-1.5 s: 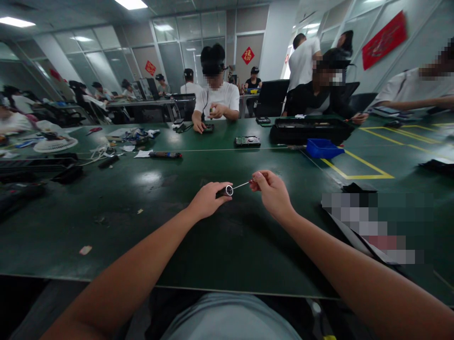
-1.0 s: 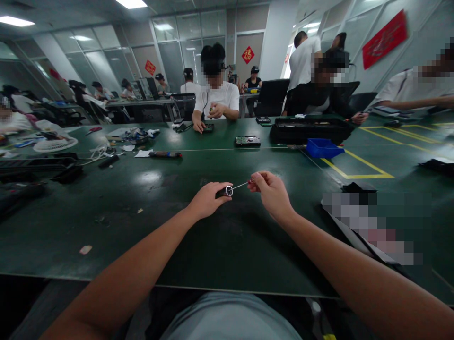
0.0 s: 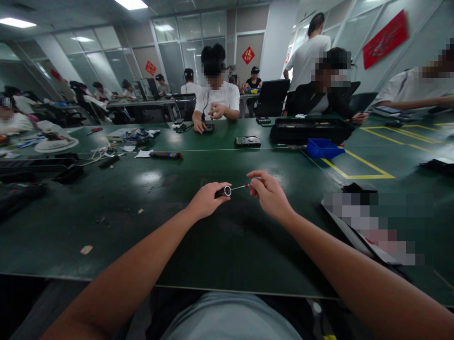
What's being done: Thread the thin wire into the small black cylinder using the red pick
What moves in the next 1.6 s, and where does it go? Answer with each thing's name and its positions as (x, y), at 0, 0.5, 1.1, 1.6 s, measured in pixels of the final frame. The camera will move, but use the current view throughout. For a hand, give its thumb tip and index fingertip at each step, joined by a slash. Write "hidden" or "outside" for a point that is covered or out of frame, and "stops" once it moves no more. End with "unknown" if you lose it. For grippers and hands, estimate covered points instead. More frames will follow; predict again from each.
red-handled metal pick: (248, 185) (250, 181) (255, 180) (259, 176)
small black cylinder with silver rim: (223, 192) (226, 192) (225, 189) (233, 196)
small round metal insert: hidden (232, 191) (244, 203) (244, 203)
left hand: (229, 197)/(232, 187) (232, 198)/(236, 186) (231, 196)/(231, 186) (242, 204)/(242, 192)
right hand: (252, 179)/(246, 178) (257, 171)/(254, 176) (263, 169)/(260, 175) (269, 167)/(265, 171)

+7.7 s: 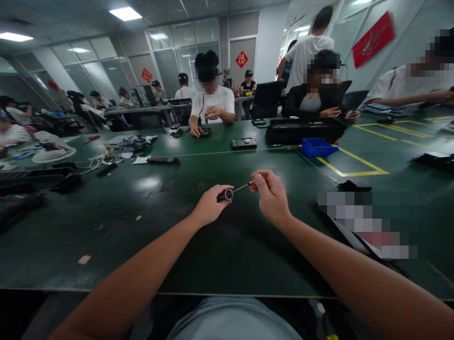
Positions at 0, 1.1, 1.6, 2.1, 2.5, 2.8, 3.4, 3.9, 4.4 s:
small round metal insert: hidden hidden hidden hidden hidden hidden (230, 196) (236, 220) (236, 220)
left hand: (230, 201)/(234, 190) (229, 199)/(231, 186) (230, 200)/(233, 186) (229, 199)/(232, 186) (228, 199)/(231, 186) (227, 198)/(230, 185) (230, 202)/(236, 192) (227, 197)/(229, 185) (234, 206)/(234, 200)
right hand: (256, 175)/(252, 178) (251, 177)/(248, 180) (242, 182)/(251, 189) (244, 183)/(244, 182) (252, 177)/(245, 181) (250, 179)/(245, 181) (255, 169)/(253, 178) (259, 170)/(255, 175) (263, 167)/(258, 173)

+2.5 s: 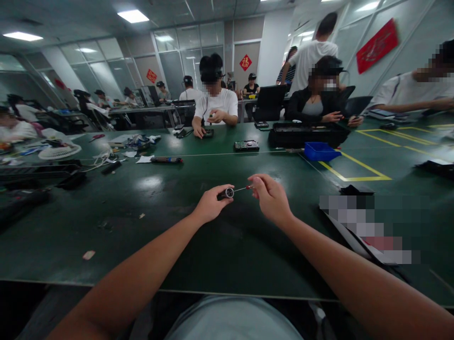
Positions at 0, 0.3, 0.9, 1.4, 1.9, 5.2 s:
small round metal insert: hidden hidden (233, 197) (238, 221) (238, 221) hidden
left hand: (231, 200)/(234, 187) (230, 198)/(233, 186) (233, 203)/(239, 193) (230, 197)/(232, 186) (237, 206)/(237, 201) (67, 192)/(63, 188)
right hand: (255, 178)/(248, 182) (253, 180)/(248, 182) (259, 171)/(256, 180) (262, 171)/(258, 177) (266, 169)/(262, 175) (258, 175)/(253, 181)

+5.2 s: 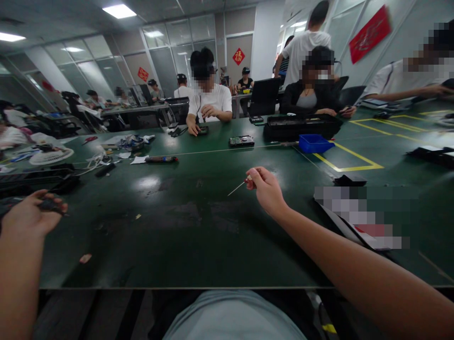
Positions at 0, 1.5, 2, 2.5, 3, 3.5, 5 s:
small black cylinder with silver rim: (50, 205) (221, 192) stops
left hand: (59, 197)/(53, 193) (225, 197)/(229, 185) stops
right hand: (251, 170)/(247, 176) (248, 170)/(245, 175) (250, 169)/(246, 174) (249, 169)/(246, 174) (242, 173)/(249, 183) (247, 173)/(243, 180) (249, 170)/(247, 175)

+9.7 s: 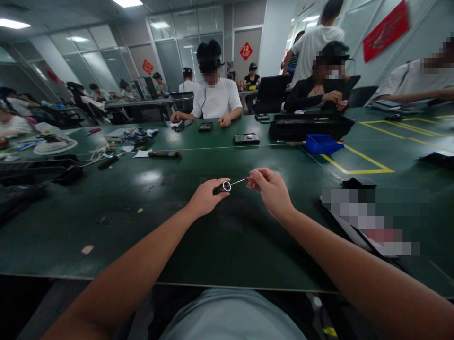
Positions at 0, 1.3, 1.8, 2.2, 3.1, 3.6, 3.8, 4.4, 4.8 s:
small round metal insert: hidden hidden hidden hidden hidden hidden hidden (228, 187) (236, 201)

